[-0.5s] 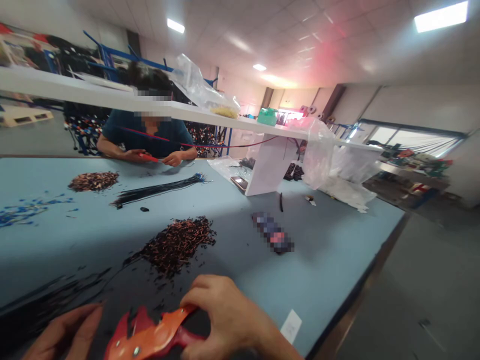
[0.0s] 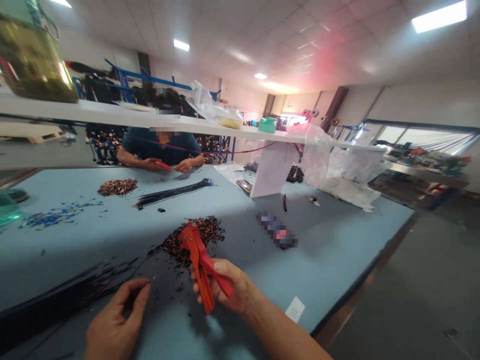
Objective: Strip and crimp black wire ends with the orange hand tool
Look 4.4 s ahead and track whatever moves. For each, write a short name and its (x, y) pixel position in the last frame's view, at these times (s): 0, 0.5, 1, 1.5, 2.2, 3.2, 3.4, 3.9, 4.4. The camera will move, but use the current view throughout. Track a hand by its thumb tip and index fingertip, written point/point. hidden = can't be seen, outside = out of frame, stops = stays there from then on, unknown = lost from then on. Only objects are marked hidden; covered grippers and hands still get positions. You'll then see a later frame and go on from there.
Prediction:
orange and red wire stripping tool: (199, 260) (194, 270) (198, 263) (193, 270) (188, 280) (184, 298) stops
thin black wire: (151, 280) (156, 278) (161, 276) (163, 274) (158, 283) (158, 287) (159, 288) stops
right hand: (213, 269)/(195, 271) (213, 301)/(182, 287) (206, 289)/(187, 278) (202, 296)/(181, 288) (199, 301)/(180, 299) (196, 318)/(188, 313) (195, 320)/(189, 317) (195, 319)/(186, 321) (196, 317)/(189, 318)

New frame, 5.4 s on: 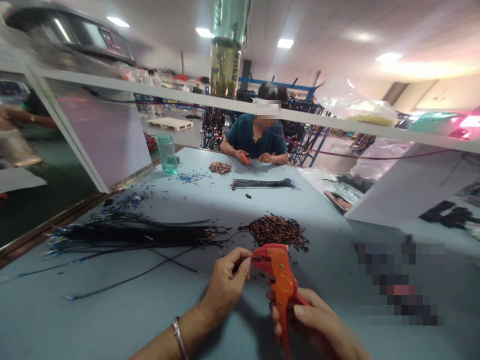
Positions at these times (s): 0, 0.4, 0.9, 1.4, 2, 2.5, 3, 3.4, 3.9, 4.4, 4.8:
orange and red wire stripping tool: (283, 281) (282, 281) (282, 281) (281, 279) (281, 277) (277, 284) (271, 288) (269, 284) (263, 275) (277, 271) (289, 266)
left hand: (251, 258)/(253, 265) (252, 258)/(254, 266) (252, 259)/(253, 268) (252, 259)/(251, 265) (251, 259)/(250, 266) (252, 259)/(251, 267) (255, 259)/(254, 263) (256, 260)/(252, 260) (258, 260)/(249, 250) (258, 260)/(248, 259) (258, 266)/(255, 274)
right hand: (295, 309)/(273, 299) (294, 308)/(273, 300) (294, 308)/(271, 301) (291, 307)/(273, 302) (286, 303)/(276, 303) (280, 313)/(272, 294) (284, 310)/(271, 273) (285, 314)/(269, 274) (274, 304)/(269, 268) (282, 304)/(272, 276) (293, 294)/(277, 278)

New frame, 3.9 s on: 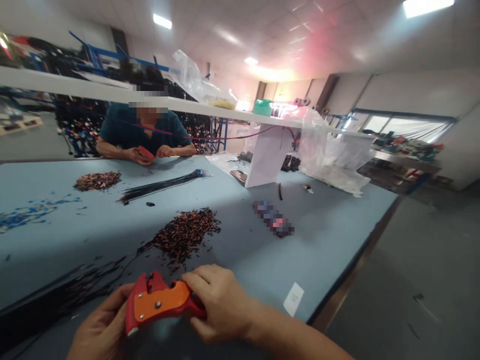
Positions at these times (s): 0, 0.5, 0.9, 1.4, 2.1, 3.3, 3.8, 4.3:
orange and red wire stripping tool: (173, 300) (181, 288) (191, 273) (193, 292) (173, 323) (179, 306) (174, 295) (195, 266)
thin black wire: hidden (151, 289) (160, 294) (160, 297) hidden hidden hidden (157, 284)
left hand: (151, 294)/(147, 285) (155, 291)/(152, 293) (160, 296)/(162, 306) (162, 298)/(161, 311) (163, 305)/(164, 307) (161, 325)/(168, 315) (162, 295)/(163, 301) (152, 292)/(151, 287)
right hand: (191, 320)/(179, 286) (190, 320)/(177, 297) (196, 301)/(183, 294) (192, 322)/(180, 307) (197, 316)/(173, 297) (199, 312)/(186, 303) (187, 312)/(188, 297) (189, 299)/(187, 288)

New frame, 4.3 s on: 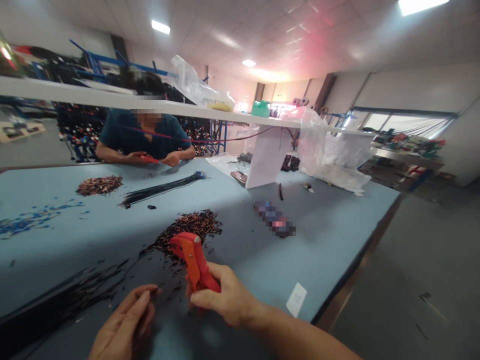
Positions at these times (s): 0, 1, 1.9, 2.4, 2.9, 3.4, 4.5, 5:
orange and red wire stripping tool: (197, 268) (181, 289) (188, 296) (190, 299) (191, 299) (192, 299) (191, 294) (202, 265)
thin black wire: (159, 287) (143, 285) (153, 292) (150, 297) (151, 297) (149, 299) (157, 292) (152, 293)
left hand: (154, 295)/(153, 290) (147, 290)/(147, 295) (150, 295)/(158, 304) (147, 299)/(156, 308) (147, 301)/(156, 308) (148, 299)/(157, 307) (153, 297)/(158, 306) (149, 294)/(155, 303)
right hand: (191, 301)/(189, 290) (191, 327)/(178, 320) (197, 330)/(187, 324) (195, 336)/(183, 330) (190, 340)/(190, 336) (190, 340)/(192, 334) (185, 327)/(197, 328) (200, 295)/(195, 290)

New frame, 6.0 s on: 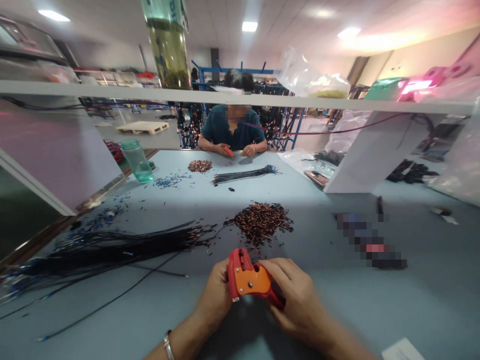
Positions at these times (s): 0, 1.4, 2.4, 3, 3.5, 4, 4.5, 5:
orange and red wire stripping tool: (259, 281) (261, 278) (276, 265) (268, 267) (268, 269) stops
left hand: (260, 276)/(254, 276) (262, 275)/(261, 283) (238, 252)/(240, 259) (239, 252)/(242, 257) (239, 253)/(242, 260) stops
right hand: (268, 293)/(258, 267) (274, 292)/(264, 285) (271, 287)/(265, 268) (275, 296)/(261, 286) (275, 299)/(260, 290) (274, 302)/(259, 293) (275, 305)/(259, 293) (271, 302)/(263, 298)

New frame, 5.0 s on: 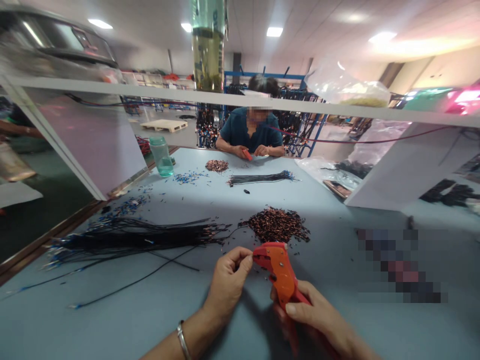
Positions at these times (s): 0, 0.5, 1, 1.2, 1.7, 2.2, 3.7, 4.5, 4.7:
orange and red wire stripping tool: (285, 278) (283, 279) (285, 277) (286, 276) (290, 272) (311, 254) (276, 289) stops
left hand: (254, 255)/(256, 264) (255, 256)/(256, 265) (255, 255)/(258, 264) (256, 256)/(258, 264) (256, 257)/(257, 267) (251, 252)/(252, 260) (273, 273)/(270, 276) (281, 283)/(279, 291) (283, 286)/(277, 296)
right hand: (288, 308)/(277, 303) (283, 308)/(282, 310) (283, 306)/(288, 314) (285, 304)/(285, 311) (293, 297)/(287, 299) (309, 274)/(297, 267) (286, 291)/(277, 270) (290, 292)/(279, 276) (292, 293)/(281, 285)

